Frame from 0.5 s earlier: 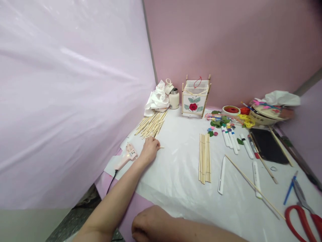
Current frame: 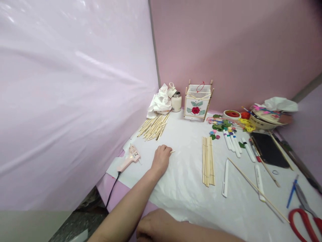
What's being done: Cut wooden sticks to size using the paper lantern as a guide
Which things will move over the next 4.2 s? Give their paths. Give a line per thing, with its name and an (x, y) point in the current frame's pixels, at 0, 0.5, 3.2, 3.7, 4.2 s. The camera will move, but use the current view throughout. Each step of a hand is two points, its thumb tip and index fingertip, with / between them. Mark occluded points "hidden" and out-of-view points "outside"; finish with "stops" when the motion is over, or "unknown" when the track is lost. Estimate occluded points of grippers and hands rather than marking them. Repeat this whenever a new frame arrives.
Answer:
left hand: (170, 153)/(172, 151) (170, 154)/(173, 150) (146, 127)/(147, 124) (156, 134)/(158, 133) (150, 130)/(151, 131)

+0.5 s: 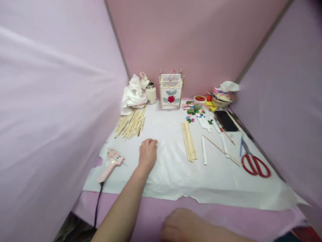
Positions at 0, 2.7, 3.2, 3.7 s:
left hand: (156, 146)/(158, 142) (123, 125)/(124, 122) (136, 131)/(138, 129) (129, 128)/(131, 129)

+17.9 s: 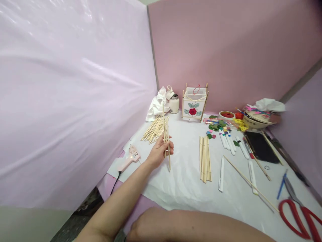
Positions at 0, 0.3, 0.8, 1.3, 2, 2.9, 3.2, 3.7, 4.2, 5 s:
bunch of long wooden sticks: (167, 140) (171, 152) (176, 161) (171, 163) (171, 165) (171, 167) stops
short wooden stick: (168, 131) (174, 148) (181, 153) (196, 142) hidden hidden hidden hidden hidden hidden
left hand: (172, 142)/(171, 139) (176, 153)/(177, 148) (181, 163)/(184, 156) (174, 157)/(176, 154) (173, 158)/(175, 155) stops
right hand: outside (178, 155)/(175, 155) (183, 142)/(184, 145) (202, 136)/(205, 138) (155, 131)/(151, 133) (155, 131)/(148, 131) (154, 130)/(147, 130) (153, 132)/(146, 132) (155, 132)/(150, 133) (148, 131)/(144, 127)

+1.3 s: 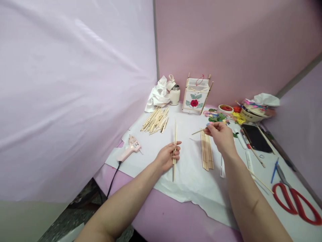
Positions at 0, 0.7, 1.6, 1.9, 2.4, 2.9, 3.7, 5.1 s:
right hand: (207, 125)/(209, 126) (156, 121)/(151, 123) (155, 121)/(147, 121) (154, 120)/(146, 120) (153, 122)/(145, 122) (155, 122)/(149, 123) (148, 120)/(142, 117) (152, 109)/(152, 109)

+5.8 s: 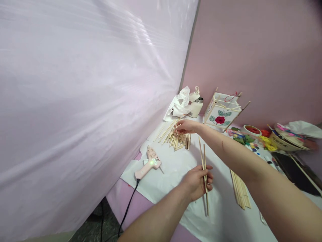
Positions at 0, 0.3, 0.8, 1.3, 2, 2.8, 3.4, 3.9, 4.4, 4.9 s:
bunch of long wooden sticks: (205, 177) (205, 176) (206, 177) (207, 175) (208, 173) (208, 176) (205, 181) stops
thin wooden stick: (176, 126) (178, 129) (213, 129) (241, 164) (254, 156) (234, 146) (170, 126) hidden hidden hidden
right hand: (175, 131)/(176, 129) (177, 132)/(179, 131) (214, 135)/(211, 134) (247, 162)/(244, 160) (260, 160)/(252, 157) (237, 152)/(236, 153) (180, 132)/(171, 130) (182, 137)/(173, 136) (173, 137)/(165, 132) (177, 134)/(168, 132)

